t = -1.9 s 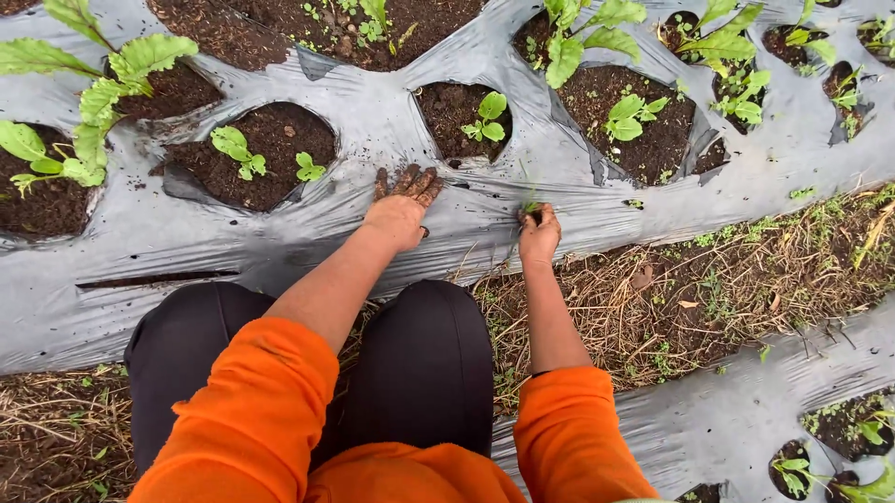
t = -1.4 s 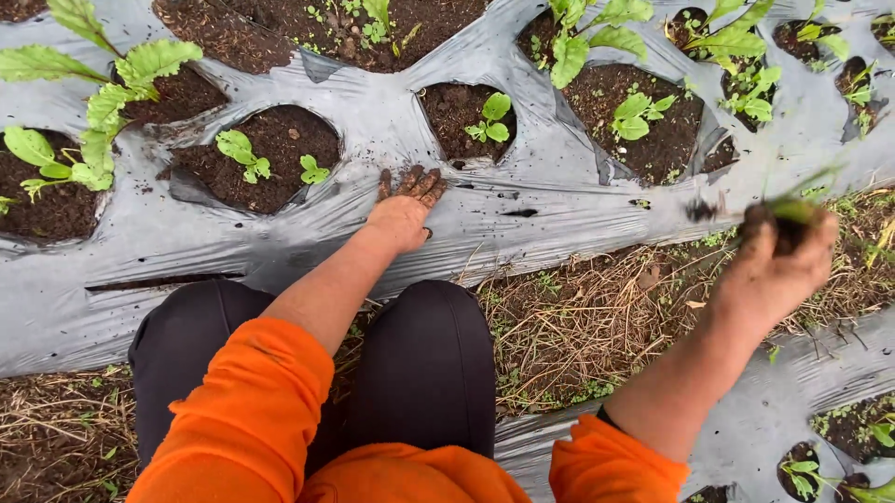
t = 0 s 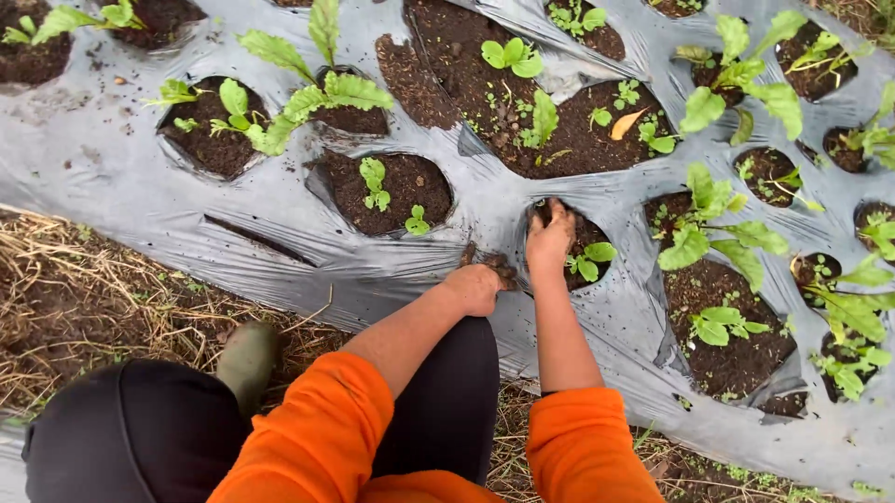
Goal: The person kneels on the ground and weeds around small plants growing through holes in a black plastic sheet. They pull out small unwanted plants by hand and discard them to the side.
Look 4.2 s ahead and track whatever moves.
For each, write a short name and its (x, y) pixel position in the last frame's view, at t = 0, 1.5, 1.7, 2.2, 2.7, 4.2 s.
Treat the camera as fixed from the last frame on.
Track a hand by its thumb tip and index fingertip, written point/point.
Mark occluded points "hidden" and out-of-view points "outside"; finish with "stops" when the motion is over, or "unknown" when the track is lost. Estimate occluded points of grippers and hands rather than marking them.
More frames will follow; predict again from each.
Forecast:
left hand: (498, 296)/(488, 298) (481, 153)/(484, 143) (476, 141)/(476, 132) (483, 109)/(491, 93) (495, 122)/(497, 127) (540, 92)/(547, 90)
right hand: (536, 218)/(547, 206) (530, 150)/(536, 141) (550, 132)/(550, 120) (550, 118)/(545, 111) (550, 145)/(543, 132) (650, 125)/(658, 113)

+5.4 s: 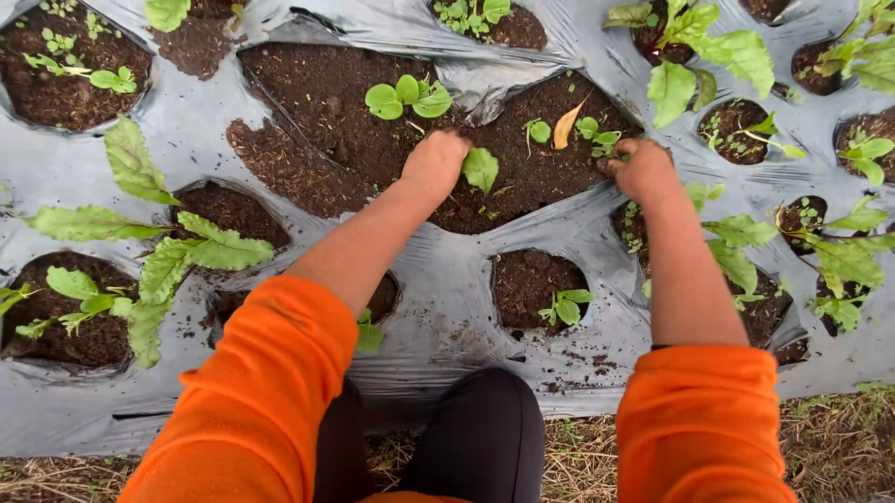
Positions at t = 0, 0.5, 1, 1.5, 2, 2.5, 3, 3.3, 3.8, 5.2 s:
weed clump with a dry yellow leaf: (566, 126) (566, 126) (566, 126) (493, 167) (397, 181) (352, 182) (71, 424) hidden hidden (138, 487)
left hand: (458, 145)/(458, 161) (446, 207)/(440, 195) (461, 213)/(452, 198) (414, 173)/(414, 160) (379, 192)/(381, 183) (332, 172)/(323, 155) (2, 463)/outside outside outside (334, 270)/(335, 249)
right hand: (606, 168)/(613, 153) (628, 109)/(634, 99) (601, 92)/(619, 85) (481, 127)/(486, 113) (409, 201)/(406, 173) (355, 174)/(350, 146) (51, 418)/(24, 407) outside outside (439, 232)/(433, 209)

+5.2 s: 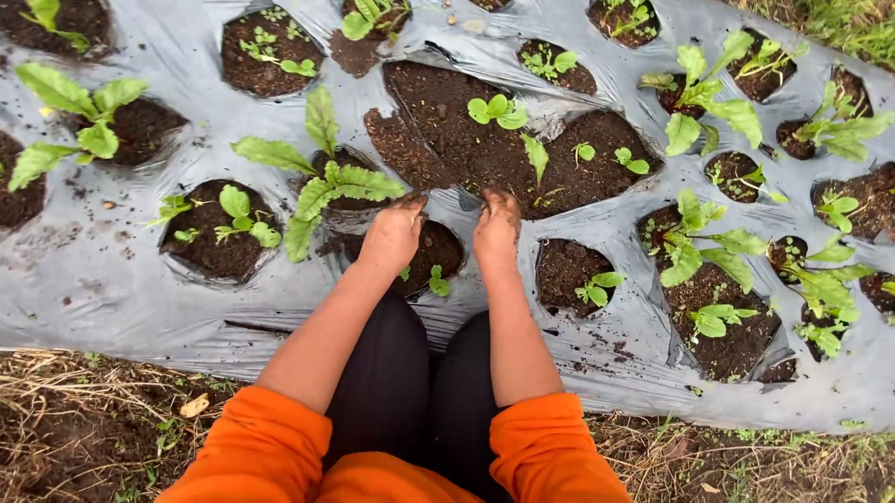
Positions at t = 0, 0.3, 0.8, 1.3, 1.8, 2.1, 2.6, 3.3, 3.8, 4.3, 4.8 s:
left hand: (421, 214)/(422, 201) (449, 178)/(453, 152) (475, 189)/(487, 170) (440, 178)/(435, 171) (442, 185)/(433, 173) (440, 183)/(435, 171) (444, 179)/(437, 172) (430, 133)/(429, 99) (444, 111)/(470, 95) (450, 139)/(461, 98) (432, 187)/(447, 161)
right hand: (492, 212)/(489, 194) (576, 208)/(584, 189) (557, 186)/(584, 170) (603, 154)/(615, 134) (567, 123)/(567, 108) (630, 145)/(628, 138) (617, 207)/(630, 198) (515, 152)/(516, 147) (523, 139)/(514, 98) (468, 153)/(469, 133) (470, 205)/(464, 170)

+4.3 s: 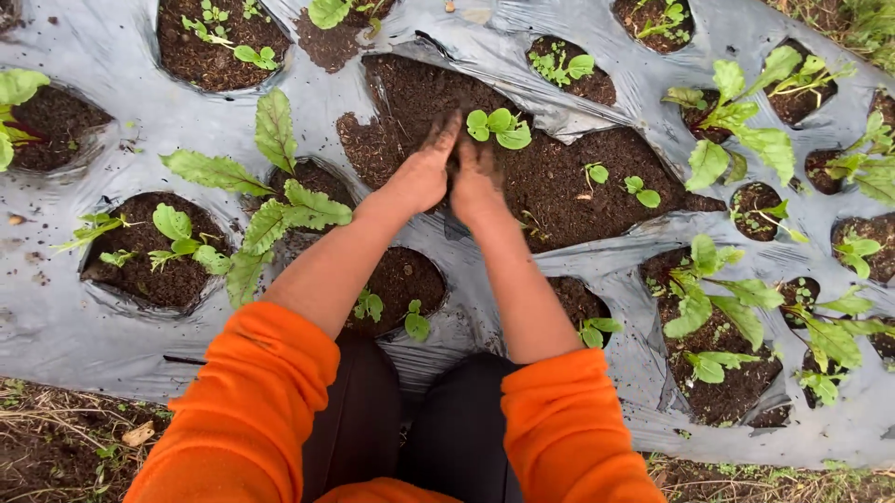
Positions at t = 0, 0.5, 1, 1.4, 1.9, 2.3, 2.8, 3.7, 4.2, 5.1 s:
bunch of small green weeds: (550, 64) (550, 64) (550, 64) (550, 64) (550, 64) (550, 57) (548, 39) (534, 56) (534, 40) (543, 54)
left hand: (439, 163)/(457, 112) (418, 208)/(437, 179) (447, 228)/(472, 194) (427, 149)/(429, 131) (415, 131)/(420, 101) (416, 126)/(416, 97) (419, 126)/(415, 100) (431, 124)/(418, 113) (422, 127)/(420, 105) (450, 178)/(439, 149)
right hand: (462, 173)/(465, 147) (459, 234)/(456, 192) (517, 251)/(495, 212) (561, 204)/(553, 191) (546, 103)/(559, 88) (549, 59)/(552, 54) (545, 54)/(553, 41) (538, 75)/(543, 54) (527, 79)/(539, 64) (550, 62)/(553, 51)

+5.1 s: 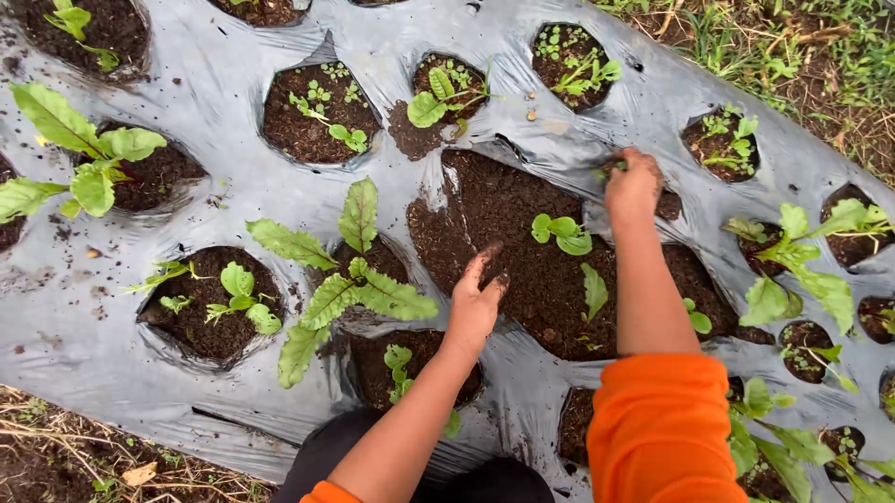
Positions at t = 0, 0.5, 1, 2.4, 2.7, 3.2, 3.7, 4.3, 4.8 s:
bunch of small green weeds: (610, 169) (495, 87) (448, 75) (449, 78) (458, 79) (494, 113) (370, 89) (383, 113) (337, 110)
left hand: (506, 277)/(498, 246) (497, 263)/(493, 239) (501, 260)/(495, 239) (510, 261)/(507, 233) (508, 257)/(506, 234) (506, 260)/(508, 235) (495, 260)/(505, 226) (511, 257)/(508, 229) (513, 266)/(515, 236)
right hand: (610, 170)/(615, 161) (486, 108)/(488, 90) (461, 96)/(456, 74) (453, 82)/(449, 73) (461, 73)/(442, 66) (487, 115)/(467, 97) (352, 91)/(337, 78) (361, 107)/(359, 109) (317, 86)/(315, 91)

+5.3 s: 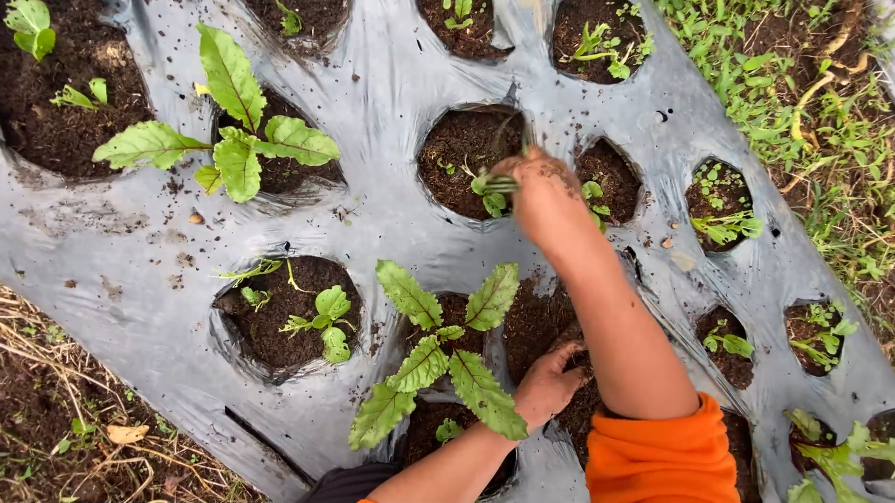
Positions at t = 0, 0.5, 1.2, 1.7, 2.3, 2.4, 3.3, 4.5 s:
bunch of small green weeds: (501, 180) (434, 166) (594, 287) outside hidden hidden hidden hidden
left hand: (583, 370)/(599, 344) (563, 335)/(566, 313) (375, 484)/(394, 444) outside (362, 245)/(376, 215) (405, 203)/(420, 177) (455, 128)/(433, 127) outside
right hand: (534, 191)/(497, 183) (457, 162)/(457, 167) (565, 353)/(570, 330) outside (525, 392)/(525, 352) (534, 403)/(537, 369) (503, 406)/(504, 381) (486, 411)/(491, 396)

